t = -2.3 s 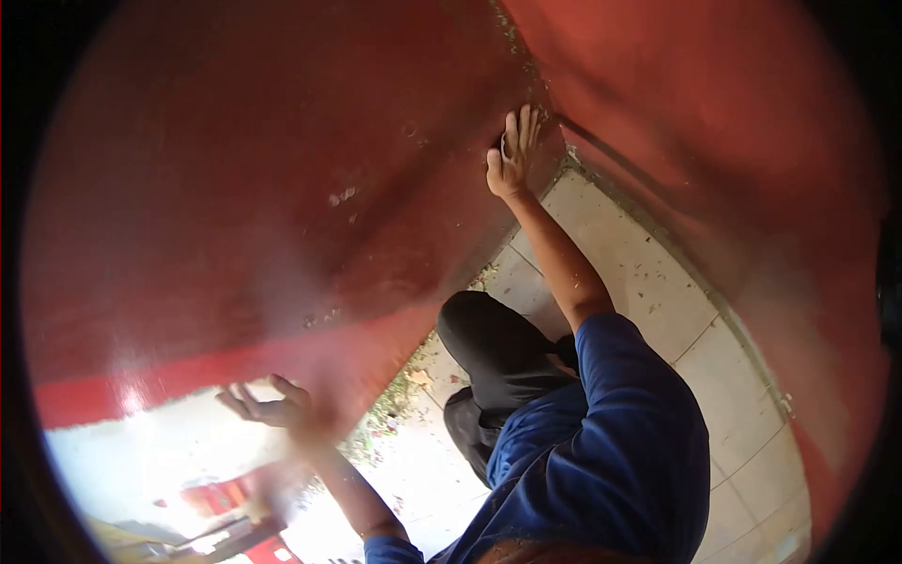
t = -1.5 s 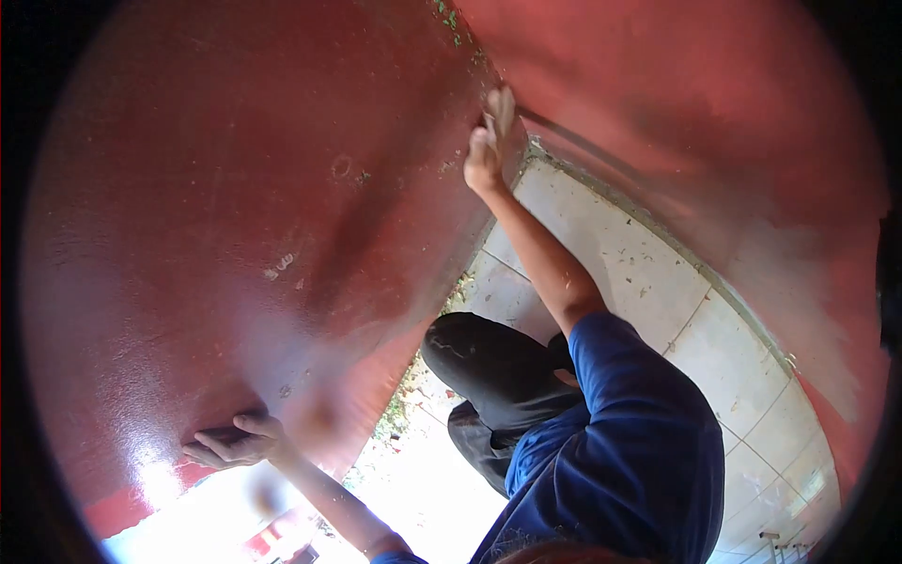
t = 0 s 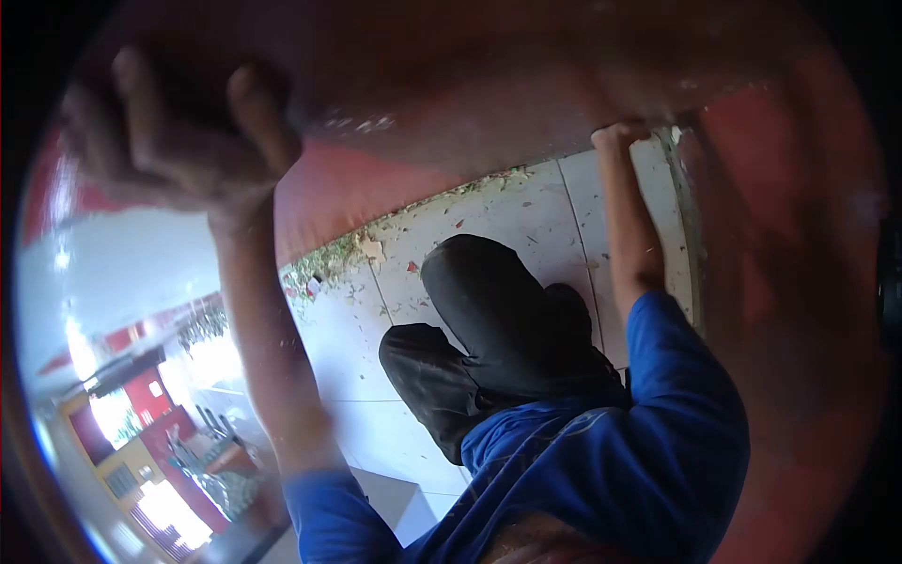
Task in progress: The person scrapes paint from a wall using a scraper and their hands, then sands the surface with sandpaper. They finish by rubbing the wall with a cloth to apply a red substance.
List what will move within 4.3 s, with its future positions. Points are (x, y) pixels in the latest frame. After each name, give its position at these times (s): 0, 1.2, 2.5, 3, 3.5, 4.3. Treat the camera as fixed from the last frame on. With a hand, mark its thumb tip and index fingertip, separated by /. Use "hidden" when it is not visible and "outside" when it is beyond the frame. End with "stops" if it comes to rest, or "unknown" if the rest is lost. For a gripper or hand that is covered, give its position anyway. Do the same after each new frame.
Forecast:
folded piece of sandpaper: hidden hidden (78, 298) (204, 292) (106, 339) (240, 284)
left hand: (252, 55)/(133, 51) (444, 282)/(444, 274) (439, 279)/(451, 281) (443, 275)/(452, 274) (443, 280)/(450, 277) (407, 275)/(415, 266)

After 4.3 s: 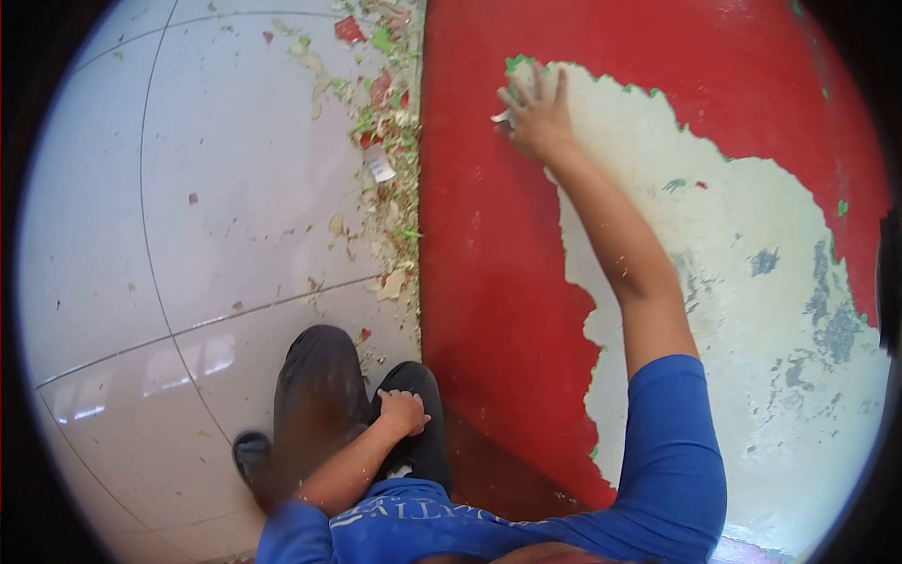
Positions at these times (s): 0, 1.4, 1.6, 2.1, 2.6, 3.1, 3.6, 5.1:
folded piece of sandpaper: (506, 117) (456, 248) (465, 215) (456, 226) (443, 344) (444, 363) (478, 347) (759, 552)
left hand: (427, 417)/(411, 397) (425, 416)/(411, 394) (428, 421)/(415, 399) (425, 424)/(412, 403) (424, 424)/(410, 404) (423, 425)/(408, 405) (414, 416)/(400, 399) (401, 412)/(387, 397)
right hand: (519, 111)/(516, 83) (455, 240)/(466, 235) (456, 226)/(460, 206) (460, 242)/(456, 219) (449, 349)/(438, 330) (449, 365)/(439, 349) (488, 350)/(482, 323) (749, 554)/(762, 552)

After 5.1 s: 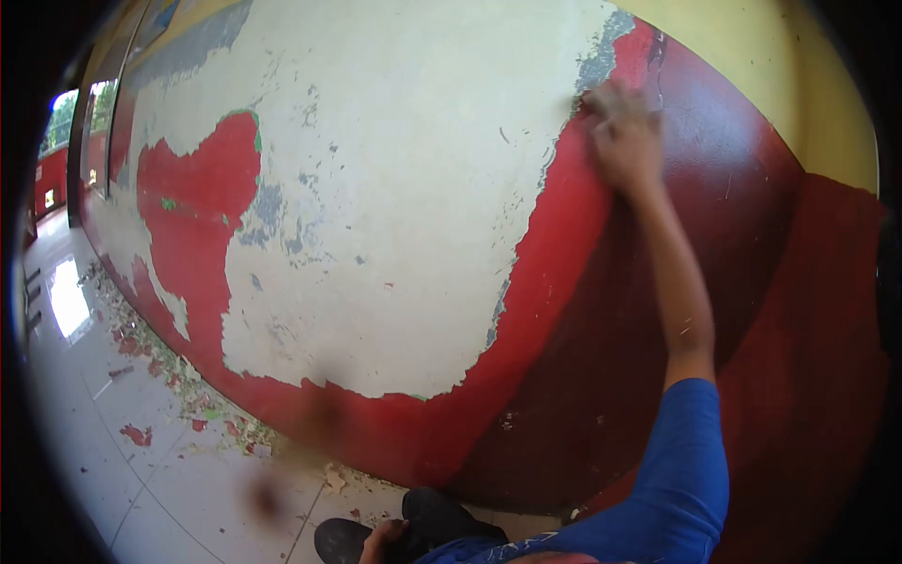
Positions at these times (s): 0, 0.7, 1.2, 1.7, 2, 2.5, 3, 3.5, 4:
folded piece of sandpaper: (592, 107) (738, 109) (712, 146) (781, 154) (766, 198) (843, 314) (584, 14) (533, 26) (600, 132)
right hand: (596, 128)/(596, 98) (726, 103)/(745, 94) (707, 156)/(718, 127) (771, 154)/(777, 143) (771, 203)/(764, 200) (855, 306)/(848, 328) (847, 388)/(826, 409) (787, 349)/(759, 344) (758, 367)/(735, 370)

